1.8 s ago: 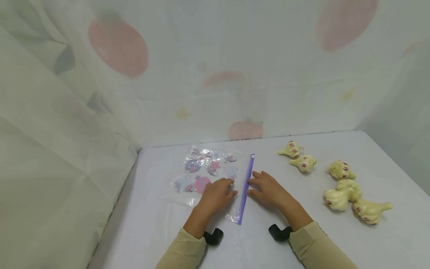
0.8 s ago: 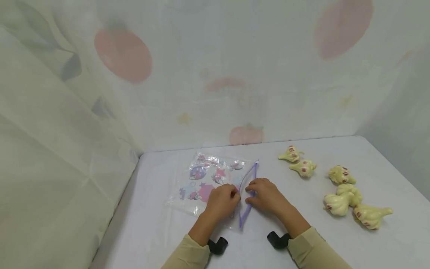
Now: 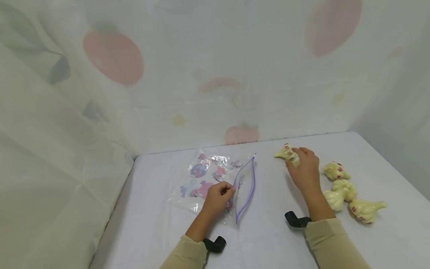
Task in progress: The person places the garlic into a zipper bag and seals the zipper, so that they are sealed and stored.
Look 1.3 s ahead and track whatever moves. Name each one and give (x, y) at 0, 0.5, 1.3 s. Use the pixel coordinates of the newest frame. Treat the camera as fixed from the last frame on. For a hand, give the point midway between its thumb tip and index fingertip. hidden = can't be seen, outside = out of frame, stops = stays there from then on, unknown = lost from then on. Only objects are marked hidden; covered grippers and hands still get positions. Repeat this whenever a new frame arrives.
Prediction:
garlic bulb: (296, 161) (293, 163) (279, 164)
right hand: (285, 156) (291, 162) (272, 164)

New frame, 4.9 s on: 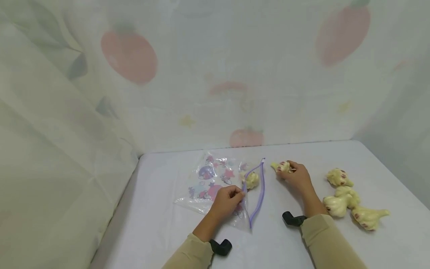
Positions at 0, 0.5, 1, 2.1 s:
garlic bulb: (284, 167) (280, 172) (268, 181) (254, 181)
right hand: (280, 167) (275, 170) (262, 179) (251, 183)

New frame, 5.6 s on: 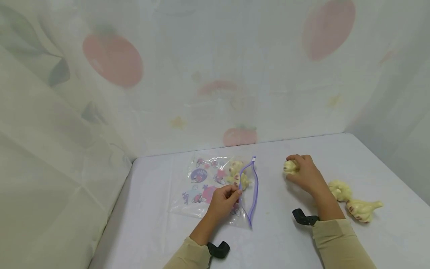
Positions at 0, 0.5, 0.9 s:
garlic bulb: (291, 167) (281, 168) (259, 179)
right hand: (285, 168) (276, 169) (255, 182)

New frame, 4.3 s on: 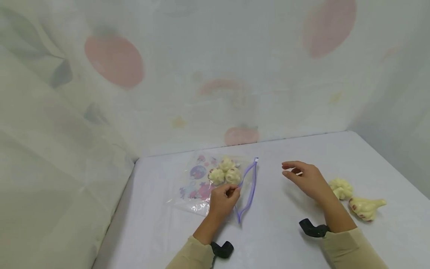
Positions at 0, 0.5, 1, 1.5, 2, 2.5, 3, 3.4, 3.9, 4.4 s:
garlic bulb: hidden (326, 199) (320, 201) (306, 194) (294, 189) (281, 168) (266, 171) (262, 173) (261, 173) (253, 178)
right hand: (279, 169) (315, 192) (312, 201) (299, 187) (287, 188) (276, 165) (260, 169) (256, 173) (257, 175) (249, 180)

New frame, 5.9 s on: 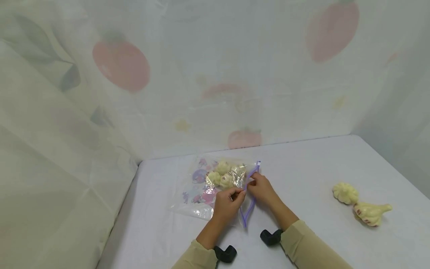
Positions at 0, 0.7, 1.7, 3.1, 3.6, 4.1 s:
garlic bulb: (345, 194) (345, 194) (345, 194) (316, 187) (316, 183) (316, 181)
right hand: (243, 184) (258, 180) (329, 177) (309, 187) (307, 184) (310, 180)

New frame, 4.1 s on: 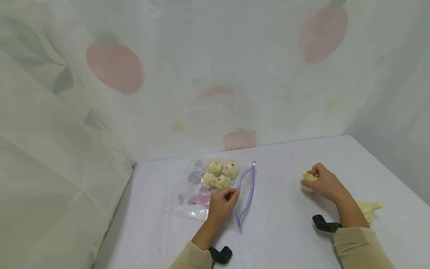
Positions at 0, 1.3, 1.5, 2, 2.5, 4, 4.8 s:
garlic bulb: (310, 181) (308, 171) (308, 168) (306, 167) (304, 166) (251, 180) (243, 184)
right hand: (304, 180) (301, 165) (296, 166) (297, 164) (297, 166) (247, 180) (241, 188)

